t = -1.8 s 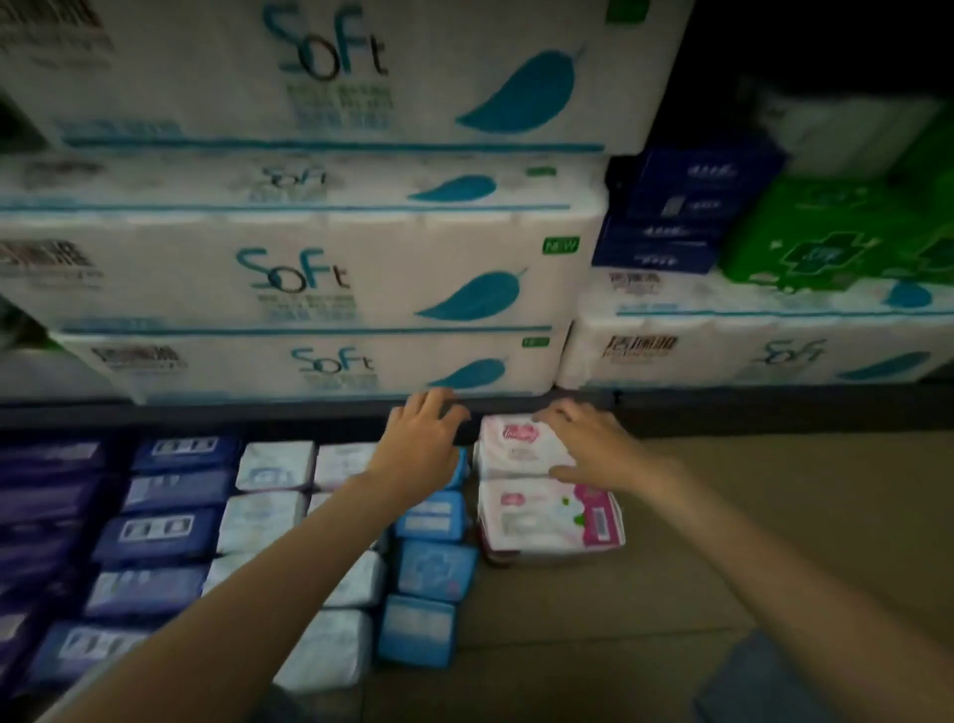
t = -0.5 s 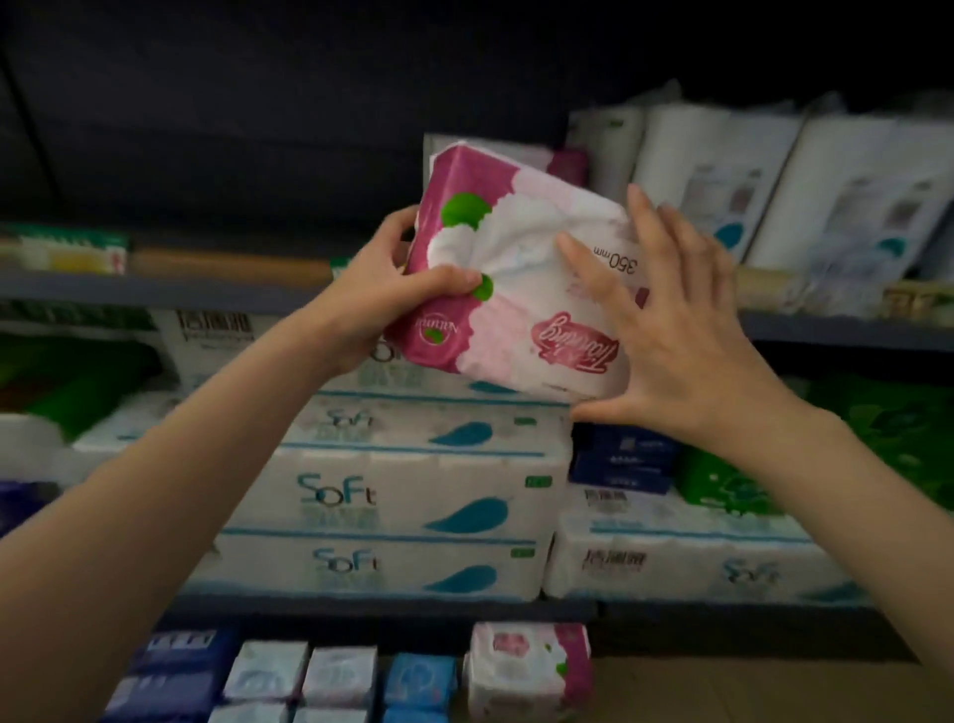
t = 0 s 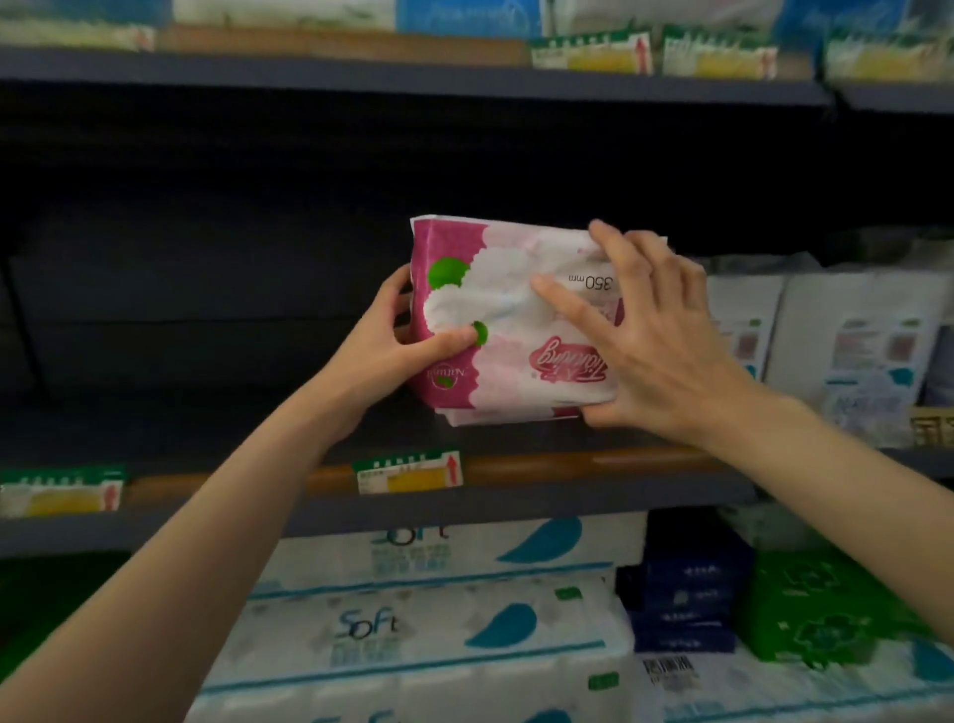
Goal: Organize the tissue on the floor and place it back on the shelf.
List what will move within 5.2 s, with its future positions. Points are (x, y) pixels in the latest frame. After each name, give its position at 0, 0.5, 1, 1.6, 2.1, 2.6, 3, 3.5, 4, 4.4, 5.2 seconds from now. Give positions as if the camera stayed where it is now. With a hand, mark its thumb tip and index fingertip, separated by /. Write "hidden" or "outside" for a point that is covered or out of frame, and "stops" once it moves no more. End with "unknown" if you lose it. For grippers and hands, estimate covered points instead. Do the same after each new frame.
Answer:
pink and white Tianning pack: (522, 316) (508, 244) (439, 286) (447, 281) (490, 239) (492, 245) (506, 288) stops
pink and white Tianning pack: outside outside outside outside outside outside outside outside outside outside (690, 595)
left hand: (476, 332)/(427, 257) (463, 312)/(424, 254) (385, 282)/(364, 261) (462, 208)/(455, 164) (459, 304)/(465, 263) (488, 278)/(475, 267) (502, 336)/(507, 330) outside outside outside (589, 460)/(593, 408)
right hand: (582, 413)/(547, 272) (548, 339)/(535, 217) (534, 313)/(532, 222) (524, 345)/(476, 202) (504, 302)/(495, 202) (491, 255)/(488, 206) (580, 364)/(574, 332) outside outside outside (685, 429)/(613, 374)

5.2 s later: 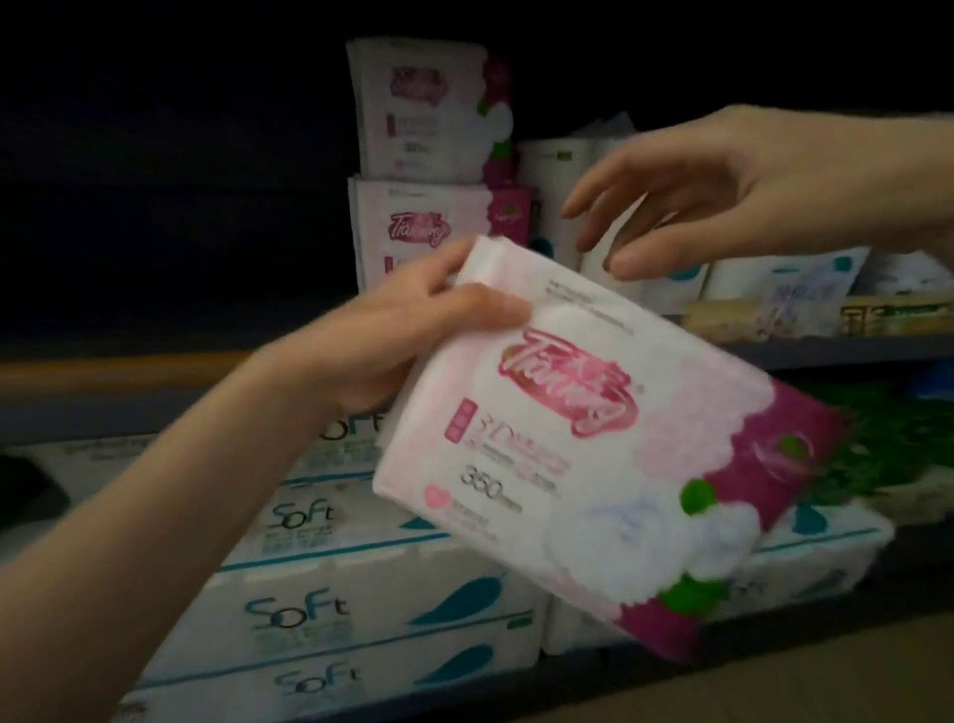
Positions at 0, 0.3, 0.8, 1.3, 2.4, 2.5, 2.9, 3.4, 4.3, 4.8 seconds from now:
pink and white Tianning pack: (604, 447) (455, 181) (458, 84) (437, 106) hidden hidden hidden hidden hidden hidden
small blue pack with cross logo: outside outside outside outside outside outside outside outside outside (232, 702)
small blue pack with cross logo: outside outside outside outside outside outside outside outside outside (402, 710)
left hand: (515, 327)/(528, 277) (394, 88)/(385, 86) (388, 161)/(389, 57) (364, 230)/(373, 165) outside outside outside outside outside outside/(249, 668)
right hand: (623, 276)/(550, 227) (503, 344)/(458, 75) (492, 201)/(451, 35) (462, 183)/(417, 74) outside outside outside outside outside (394, 690)/(398, 644)

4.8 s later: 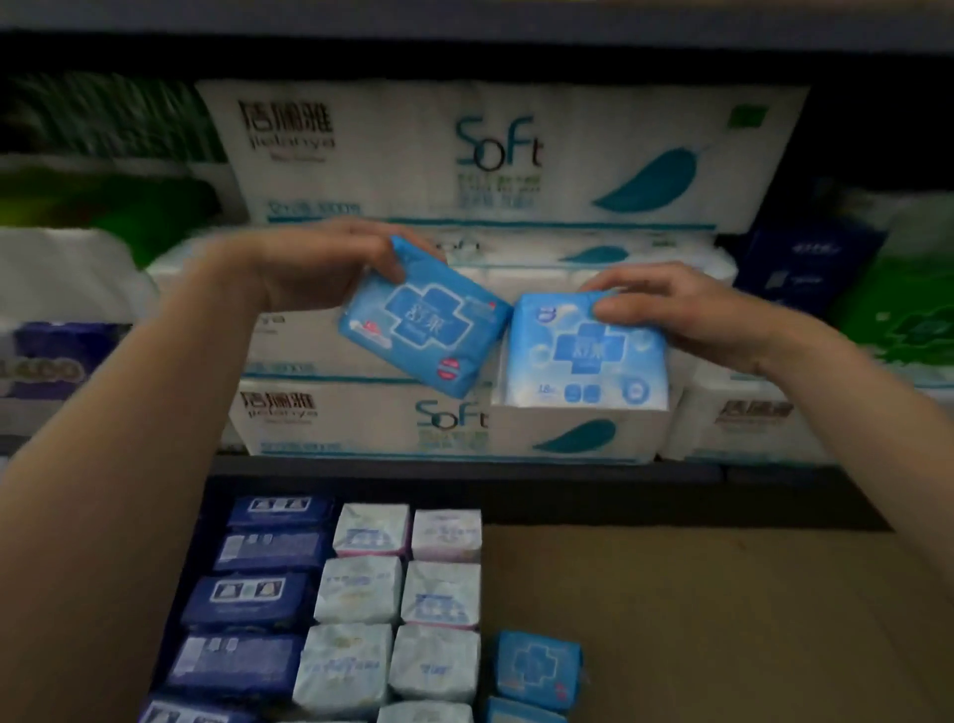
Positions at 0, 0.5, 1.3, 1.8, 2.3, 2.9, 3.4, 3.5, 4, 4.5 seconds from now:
small blue pack with cross logo: (425, 318) outside hidden hidden hidden hidden hidden hidden hidden hidden
small blue pack with cross logo: (586, 352) outside outside outside outside stops
small blue pack with cross logo: (538, 668) hidden hidden hidden hidden (533, 677) (594, 605) (599, 617) (576, 474) outside
small blue pack with cross logo: (522, 713) (522, 713) (522, 713) (522, 713) (522, 713) (522, 713) outside outside (533, 580) outside
left hand: (392, 297)/(443, 286) outside outside outside outside (508, 638)/(510, 632) outside/(528, 704) outside/(535, 704) (512, 577)/(529, 538) outside
right hand: (582, 329)/(577, 311) outside outside (468, 2)/outside outside (544, 693)/(537, 666) (593, 623)/(599, 583) (598, 633)/(602, 592) (571, 486)/(580, 445) outside

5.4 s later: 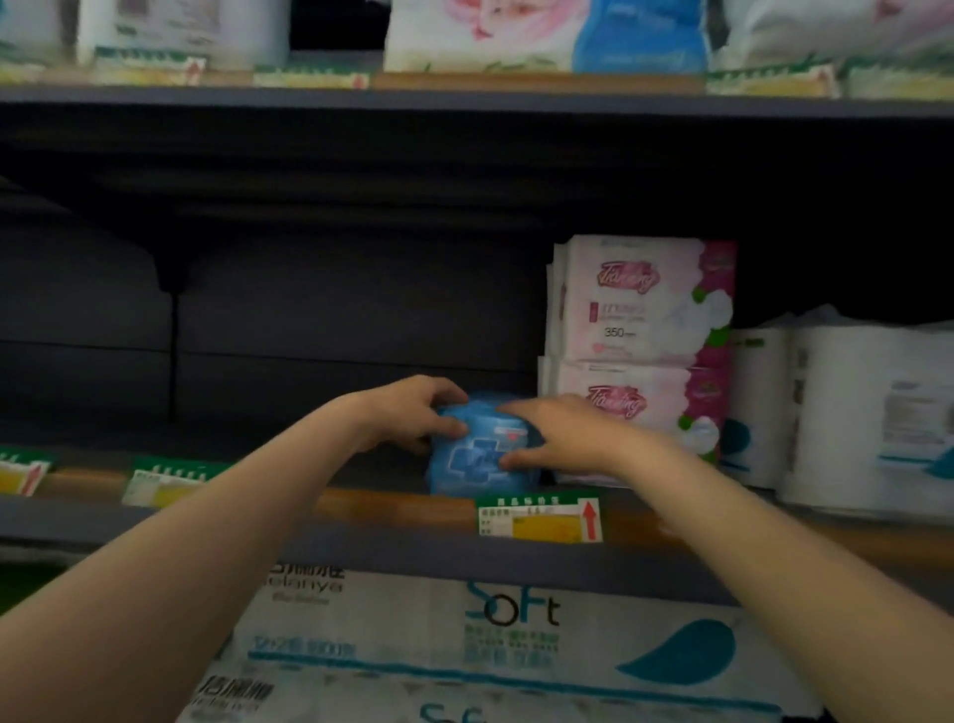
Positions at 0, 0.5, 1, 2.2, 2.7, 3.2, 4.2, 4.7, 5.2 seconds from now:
small blue pack with cross logo: (483, 449) (496, 448) hidden hidden hidden (446, 460) stops
white Pure Cotton pack with blue strip: outside outside outside outside outside outside (373, 417) (361, 429) hidden
white Pure Cotton pack with pink strip: outside outside outside outside outside outside (290, 345) (354, 344) (397, 416)
left hand: (466, 427)/(472, 401) (479, 425)/(466, 383) outside outside outside outside (242, 303)/(230, 300) (269, 336)/(287, 330) (362, 410)/(367, 370)
right hand: (494, 455)/(491, 405) (504, 440)/(502, 388) outside outside outside outside (403, 373)/(400, 364) (333, 343)/(393, 262) (381, 425)/(371, 363)

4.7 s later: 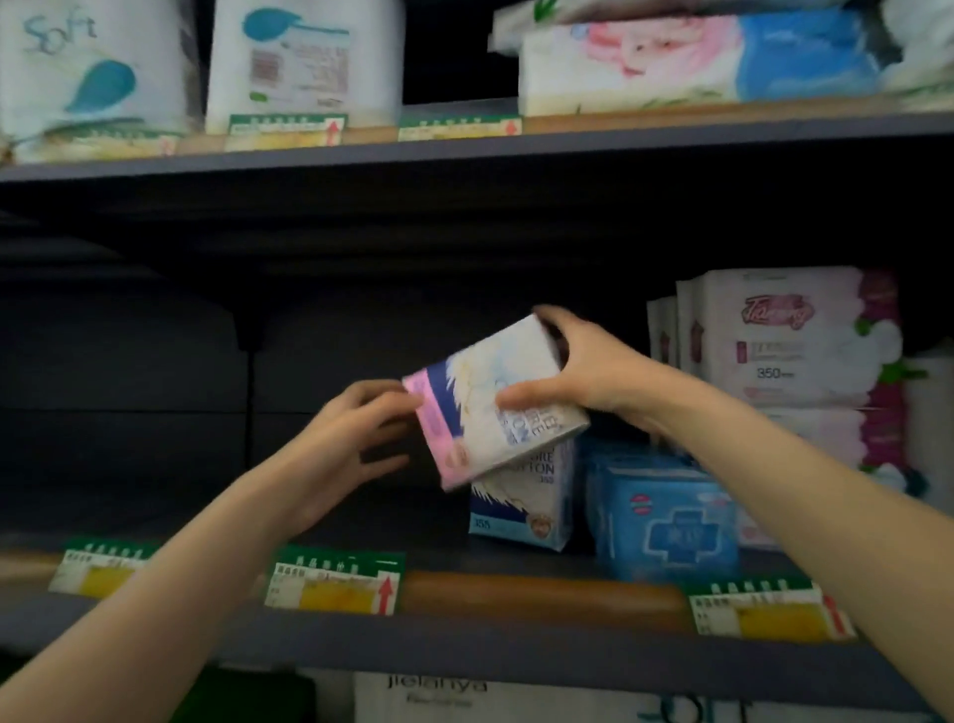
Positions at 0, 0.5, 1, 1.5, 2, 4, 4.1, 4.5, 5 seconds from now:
white Pure Cotton pack with pink strip: (495, 401) (524, 475) (526, 467) (525, 503) (525, 503) (525, 503) (525, 503) hidden hidden
white Pure Cotton pack with pink strip: hidden hidden hidden hidden hidden hidden (524, 383) (534, 471) hidden
white Pure Cotton pack with pink strip: hidden hidden hidden hidden hidden (321, 461) (343, 418) (444, 443) (532, 492)
left hand: (427, 401)/(420, 389) (495, 472)/(487, 425) (463, 456)/(460, 431) (454, 565)/(471, 535) unknown
right hand: (490, 403)/(522, 309) (514, 488)/(487, 417) (529, 464)/(497, 400) (596, 626)/(592, 556) unknown

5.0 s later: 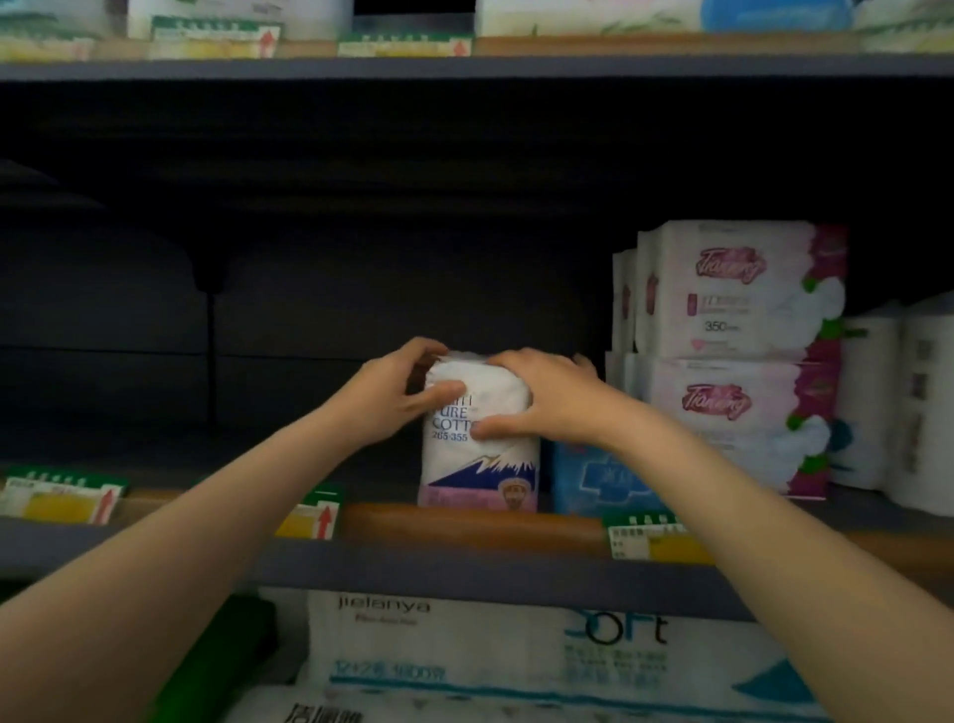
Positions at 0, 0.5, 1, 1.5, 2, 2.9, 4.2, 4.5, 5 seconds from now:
white Pure Cotton pack with pink strip: outside outside outside outside outside outside (383, 391) (383, 391) hidden
white Pure Cotton pack with pink strip: outside outside outside outside outside outside (274, 398) (328, 415) (391, 402)
left hand: (463, 383)/(453, 345) (370, 438)/(370, 394) outside outside outside outside (272, 370)/(272, 339) (335, 425)/(372, 341) (386, 401)/(417, 338)
right hand: (466, 432)/(476, 356) (524, 440)/(532, 383) outside outside outside outside (402, 327)/(391, 302) (420, 472)/(427, 350) (436, 477)/(435, 355)

